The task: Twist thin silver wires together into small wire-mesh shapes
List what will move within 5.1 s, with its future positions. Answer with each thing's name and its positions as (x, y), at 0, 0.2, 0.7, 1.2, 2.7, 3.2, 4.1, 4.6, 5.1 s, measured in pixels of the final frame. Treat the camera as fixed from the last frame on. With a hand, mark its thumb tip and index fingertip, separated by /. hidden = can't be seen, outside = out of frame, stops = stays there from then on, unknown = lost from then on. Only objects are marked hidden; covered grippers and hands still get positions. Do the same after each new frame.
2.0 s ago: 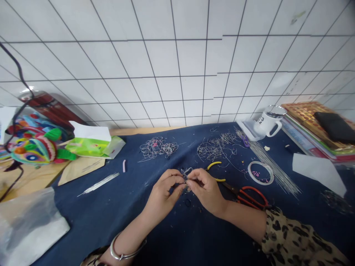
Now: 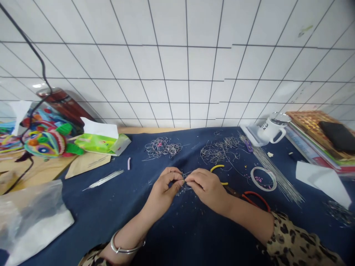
left hand: (183, 180)/(184, 183) (184, 180)/(185, 183) (186, 182)/(188, 186) (187, 183)/(188, 187) (185, 186)/(188, 189) (185, 185)/(188, 186) (186, 184)/(190, 183) stops
right hand: (190, 181)/(185, 183) (191, 180)/(186, 182) (191, 183)/(186, 181) (195, 181)/(192, 183) (193, 187)/(188, 183) (193, 184)/(190, 186) (195, 183)/(196, 187) (195, 181)/(195, 185) (195, 181)/(194, 184)

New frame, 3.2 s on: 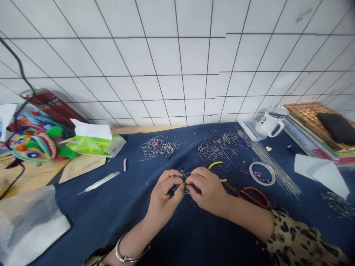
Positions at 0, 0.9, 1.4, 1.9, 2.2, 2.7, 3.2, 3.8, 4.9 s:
silver wire-mesh ornament: (185, 183) (186, 181) (186, 179) (187, 182) (187, 180) (187, 183) (182, 180) (182, 180) (188, 176)
left hand: (182, 184)/(185, 186) (183, 183)/(187, 182) (181, 181)/(187, 180) (183, 183)/(188, 183) (185, 184)/(187, 182) (181, 181)/(183, 182) (175, 175)/(175, 174) (175, 174)/(177, 172) (183, 184)/(184, 184)
right hand: (190, 184)/(187, 185) (192, 182)/(193, 186) (192, 180)/(193, 184) (192, 180)/(192, 183) (190, 179)/(190, 182) (196, 175)/(195, 177) (198, 176)/(196, 173) (189, 187)/(186, 184) (197, 176)/(195, 171)

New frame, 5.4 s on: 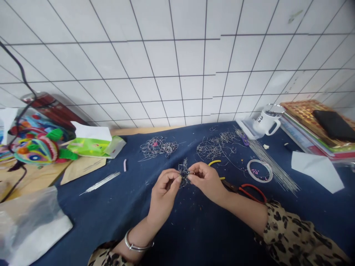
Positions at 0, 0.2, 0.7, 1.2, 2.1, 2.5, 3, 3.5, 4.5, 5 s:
silver wire-mesh ornament: (184, 174) (185, 175) (183, 177) (184, 180) (182, 179) (182, 178) (186, 180) (183, 185) (180, 190) (180, 190)
silver wire-mesh ornament: (170, 149) (170, 149) (170, 149) (170, 149) (170, 149) (170, 149) (170, 149) (170, 149) (170, 149) (163, 146)
left hand: (180, 178)/(181, 179) (180, 179)/(181, 179) (180, 178)/(181, 178) (179, 178)/(180, 179) (176, 176)/(176, 175) (175, 174)/(176, 174) (178, 177)/(178, 177) (185, 190)/(184, 185) (144, 149)/(147, 150) (150, 146)/(152, 147)
right hand: (190, 176)/(190, 172) (191, 176)/(191, 173) (190, 180)/(186, 177) (189, 181)/(190, 178) (188, 180)/(189, 169) (191, 178)/(186, 177) (189, 181)/(187, 179) (189, 191)/(188, 183) (190, 171)/(191, 176) (168, 147)/(169, 144)

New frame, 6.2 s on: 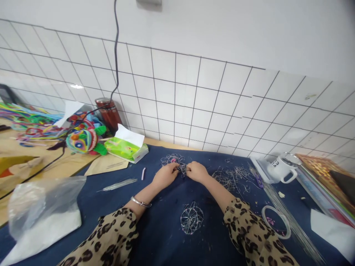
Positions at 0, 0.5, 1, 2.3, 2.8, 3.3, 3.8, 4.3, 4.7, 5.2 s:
silver wire-mesh ornament: (183, 169) (194, 165) (204, 177) (220, 173) (226, 174) (223, 176) (221, 170) (225, 171) (225, 172) (228, 176)
left hand: (178, 171)/(181, 166) (188, 167)/(190, 164) (205, 176)/(204, 173) (224, 166)/(224, 166) (235, 179)/(232, 176) (230, 180)/(227, 178) (223, 172)/(217, 171) (227, 174)/(222, 167) (228, 176)/(222, 173) (233, 181)/(227, 178)
right hand: (190, 171)/(190, 172) (196, 168)/(196, 169) (210, 180)/(209, 181) (232, 178)/(231, 173) (235, 175)/(233, 173) (234, 180)/(233, 179) (241, 176)/(239, 178) (243, 175)/(242, 175) (245, 173)/(239, 171) (244, 174)/(238, 175)

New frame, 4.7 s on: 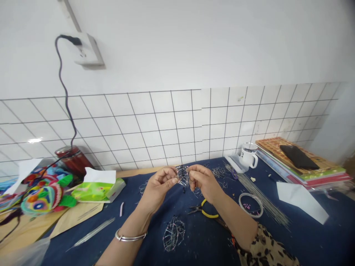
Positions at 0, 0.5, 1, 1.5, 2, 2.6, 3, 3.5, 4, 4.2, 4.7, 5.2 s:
silver wire-mesh ornament: (183, 177) (185, 179) (187, 181) (188, 182) (186, 175) (183, 171) (187, 171) (190, 170) (185, 172) (186, 173) (187, 176) (190, 179)
left hand: (178, 179)/(174, 178) (181, 182)/(178, 181) (184, 183)/(182, 182) (185, 184)/(182, 182) (180, 181)/(177, 174) (180, 175)/(175, 174) (182, 171)/(181, 170) (186, 178)/(185, 168) (182, 179)/(178, 174) (182, 179)/(178, 174) (182, 183)/(179, 179) (184, 187)/(180, 182)
right hand: (192, 172)/(189, 172) (191, 172)/(190, 175) (189, 176)/(189, 178) (191, 177)/(191, 180) (195, 169)/(197, 173) (189, 179)/(190, 169) (195, 177)/(192, 168) (197, 174)/(196, 167) (192, 179)/(194, 173) (192, 179)/(194, 172) (194, 182)/(197, 175) (195, 186)/(200, 175)

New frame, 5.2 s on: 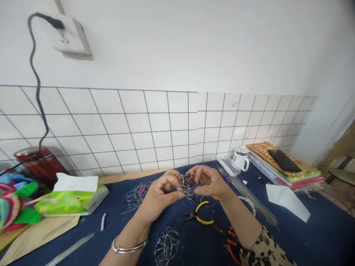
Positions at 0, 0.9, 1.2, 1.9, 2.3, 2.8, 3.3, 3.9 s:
silver wire-mesh ornament: (189, 185) (185, 180) (184, 180) (186, 177) (188, 178) (182, 181) (183, 183) (184, 184)
left hand: (183, 194)/(178, 189) (179, 185)/(176, 186) (178, 185)/(173, 183) (188, 186)/(180, 183) (183, 184)/(182, 184) (175, 186)/(171, 188) (175, 188)/(174, 181) (179, 188)/(179, 184)
right hand: (196, 193)/(199, 181) (191, 187)/(195, 177) (192, 185)/(195, 177) (190, 182)/(193, 175) (193, 180)/(194, 174) (190, 183)/(193, 179) stops

